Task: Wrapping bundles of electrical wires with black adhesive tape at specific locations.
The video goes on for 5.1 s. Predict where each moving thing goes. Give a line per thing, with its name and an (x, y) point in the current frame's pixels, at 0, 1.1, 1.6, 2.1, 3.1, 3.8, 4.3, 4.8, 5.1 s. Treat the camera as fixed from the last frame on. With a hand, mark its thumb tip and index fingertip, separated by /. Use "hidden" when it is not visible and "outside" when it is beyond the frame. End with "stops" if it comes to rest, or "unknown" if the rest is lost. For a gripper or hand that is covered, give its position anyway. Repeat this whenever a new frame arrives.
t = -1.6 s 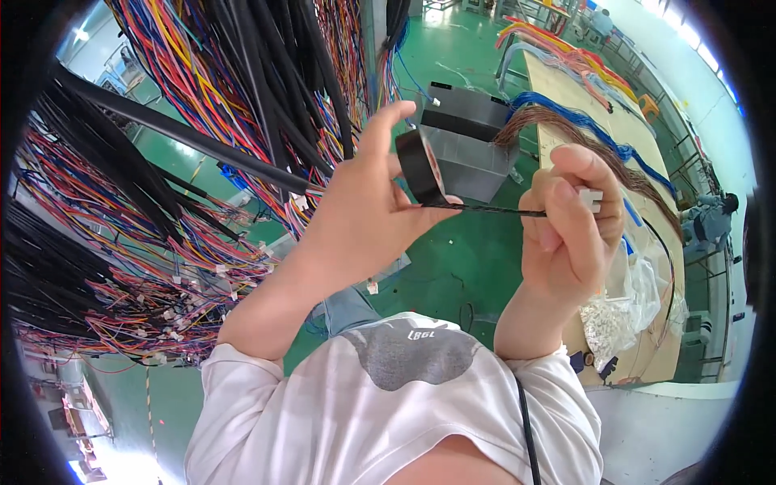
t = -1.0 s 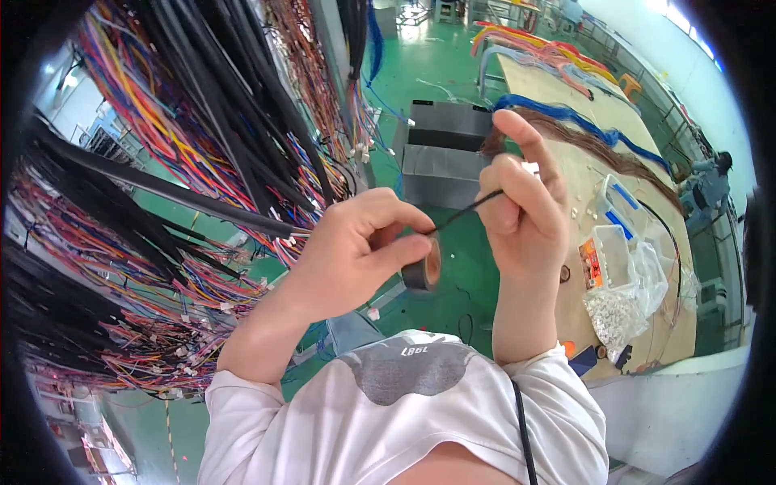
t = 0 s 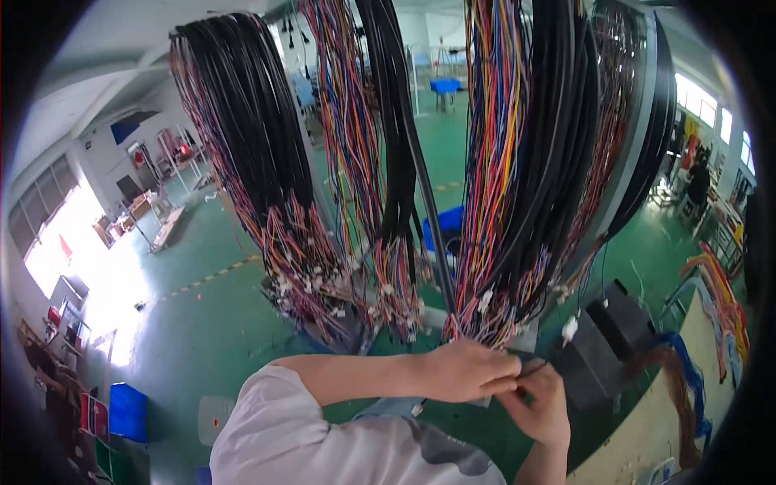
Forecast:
black tape roll: (531, 367) (434, 65) hidden hidden hidden hidden outside outside outside
black-sleeved wire harness: (427, 200) hidden (402, 208) (348, 209) (293, 188) (332, 100) outside outside (283, 17)
left hand: (511, 383)/(506, 373) (350, 20)/(305, 4) unknown
right hand: (507, 388)/(513, 386) (406, 77)/(435, 66) (390, 89)/(407, 95) unknown

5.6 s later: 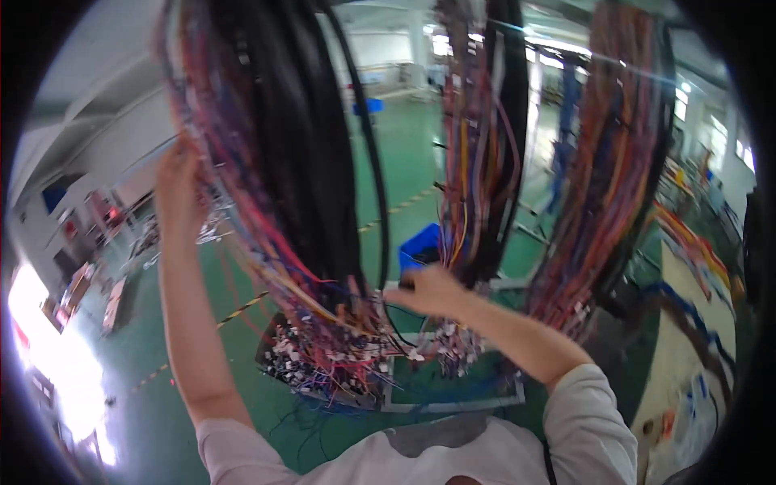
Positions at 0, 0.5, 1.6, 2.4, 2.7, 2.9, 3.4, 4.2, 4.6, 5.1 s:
black tape roll: (407, 283) (568, 192) hidden (542, 55) (575, 47) (561, 16) (581, 234) (536, 384) (655, 393) (662, 405)
bundle of black-sleeved wire harnesses: (483, 145) (483, 145) (500, 241) (507, 49) (527, 45) (526, 42) (485, 125) (541, 267) (573, 295) (573, 295)
black-sleeved wire harness: hidden hidden hidden hidden hidden hidden hidden (567, 308) (553, 295) (574, 294)
left hand: (201, 145)/(196, 140) (497, 110)/(411, 75) (453, 67)/(452, 71) (421, 7)/(424, 24) outside/(434, 11) outside (471, 109)/(460, 112) (569, 266)/(566, 245) (573, 369)/(574, 368) (595, 380)/(596, 379)
right hand: (393, 296)/(411, 286) (533, 202)/(547, 189) unknown

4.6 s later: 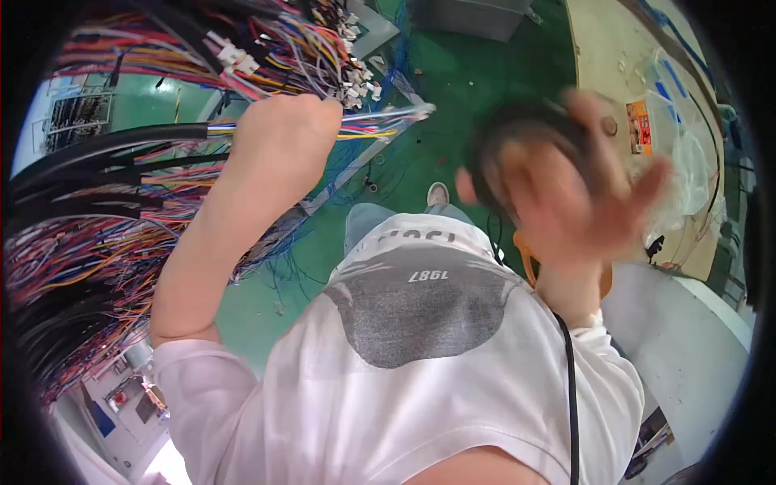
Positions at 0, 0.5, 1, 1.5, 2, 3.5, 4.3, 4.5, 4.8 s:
black tape roll: (531, 152) (588, 160) (620, 167) (543, 96) (469, 91) (467, 126) (441, 100) (437, 97) (439, 161)
black-sleeved wire harness: (152, 133) (150, 115) (165, 146) (159, 169) (152, 212) (129, 197) (122, 204) (122, 194) (107, 178)
left hand: (321, 132)/(326, 125) (396, 112)/(399, 106) (429, 130)/(427, 108) (413, 160)/(404, 126) (424, 138)/(440, 152) (414, 170)/(405, 161) (409, 170)/(412, 138) (394, 158)/(398, 136) (410, 183)/(412, 176)
right hand: (643, 168)/(588, 120) (706, 375)/(705, 376) (643, 158)/(626, 118) (518, 115)/(532, 89) (459, 142)/(479, 100) (463, 177)/(451, 132) (452, 128)/(464, 64) (436, 126)/(454, 67) (456, 171)/(440, 154)

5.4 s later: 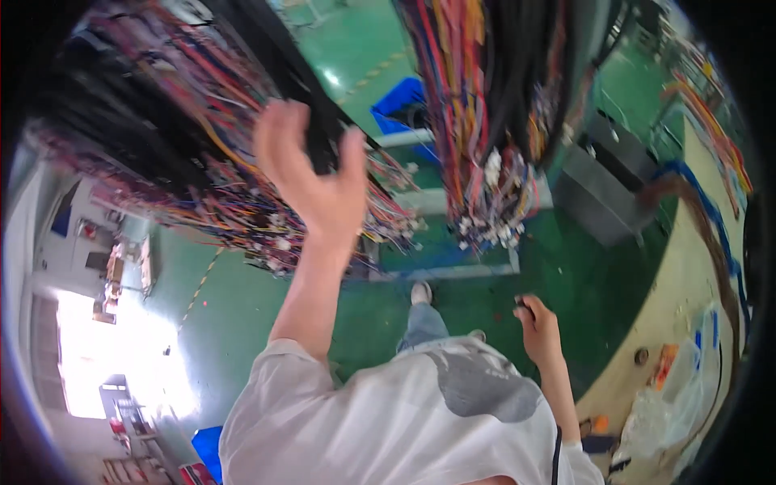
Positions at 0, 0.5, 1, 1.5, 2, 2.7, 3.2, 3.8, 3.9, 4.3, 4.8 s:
black tape roll: (523, 304) (528, 295) (459, 297) (432, 325) (460, 346) (529, 356) (530, 332) (543, 335) (544, 335) (527, 287) (548, 267)
bundle of black-sleeved wire harnesses: (261, 85) (278, 68) (271, 126) (298, 150) (296, 142) stops
black-sleeved wire harness: hidden hidden hidden hidden (363, 157) (348, 167) (374, 177) (358, 181) (348, 162) (336, 167) (351, 176)
left hand: (367, 142)/(317, 114) (334, 58)/(309, 45) (293, 110)/(322, 65) (345, 185)/(327, 156) (377, 247)/(382, 240) (425, 284)/(432, 272) (511, 350)/(518, 326) (496, 339)/(502, 334) (491, 336)/(502, 334) (508, 323)/(502, 333) (519, 313)/(552, 277)
right hand: (521, 310)/(522, 301) (528, 304)/(526, 295) (458, 304)/(458, 293) (424, 330)/(430, 317) (452, 352)/(459, 340) (524, 360)/(524, 349) (527, 352)/(519, 335) (525, 359)/(535, 334) (521, 358)/(534, 333) (523, 320)/(528, 301) (570, 304)/(558, 281)

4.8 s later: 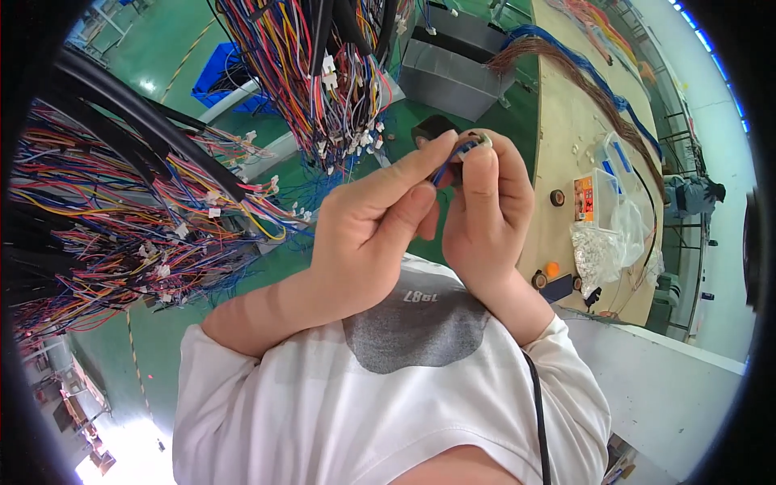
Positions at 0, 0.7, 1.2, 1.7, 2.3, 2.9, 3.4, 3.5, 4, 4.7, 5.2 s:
black tape roll: (435, 135) (436, 179) (424, 155) (409, 159) (392, 174) (384, 172) (401, 207) (403, 228) (359, 154) stops
black-sleeved wire harness: (176, 139) (170, 148) (177, 141) (167, 136) (155, 138) (141, 119) (153, 113) (156, 114) (148, 152) (192, 124) (113, 132)
left hand: (426, 196)/(445, 143) (404, 190)/(421, 152) (427, 211)/(439, 165) (394, 171)/(399, 157) (369, 168)/(392, 166) (390, 199)/(380, 187) (399, 197)/(400, 183) (401, 212)/(400, 192) (384, 188)/(399, 157) (367, 201)/(354, 182) (370, 178)/(382, 146)
right hand: (480, 161)/(453, 145) (443, 197)/(486, 112) (447, 181)/(478, 109) (432, 193)/(434, 143) (422, 208)/(424, 177) (410, 197)/(412, 189) (420, 178)/(419, 193) (416, 185)/(414, 202) (404, 199)/(412, 200) (371, 191)/(391, 199) (388, 179)/(410, 191)

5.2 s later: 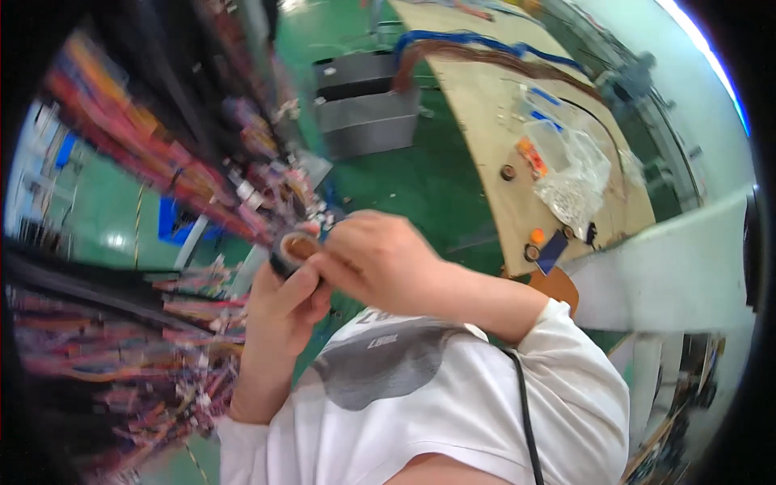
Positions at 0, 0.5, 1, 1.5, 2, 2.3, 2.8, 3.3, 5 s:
black tape roll: (295, 252) (361, 282) (335, 242) (354, 294) (290, 246) (366, 294) (279, 245) (336, 224) (331, 219)
black-sleeved wire harness: (121, 309) (139, 294) (141, 293) (142, 292) (145, 304) (145, 291) (150, 301) (149, 282) (159, 282)
left hand: (305, 268)/(313, 233) (339, 280)/(334, 265) (364, 274)/(334, 220) (365, 295)/(339, 246) (316, 271)/(318, 211) (366, 294)/(331, 232) (292, 257)/(315, 209) (379, 257)/(338, 199) (361, 259)/(324, 249)
right hand: (323, 259)/(346, 259) (343, 239)/(377, 252) (346, 257)/(366, 255) (364, 248)/(402, 258) (372, 252)/(409, 264) (381, 230)/(420, 253) (392, 218)/(424, 246) (388, 223)/(429, 246) (358, 240)/(371, 241)

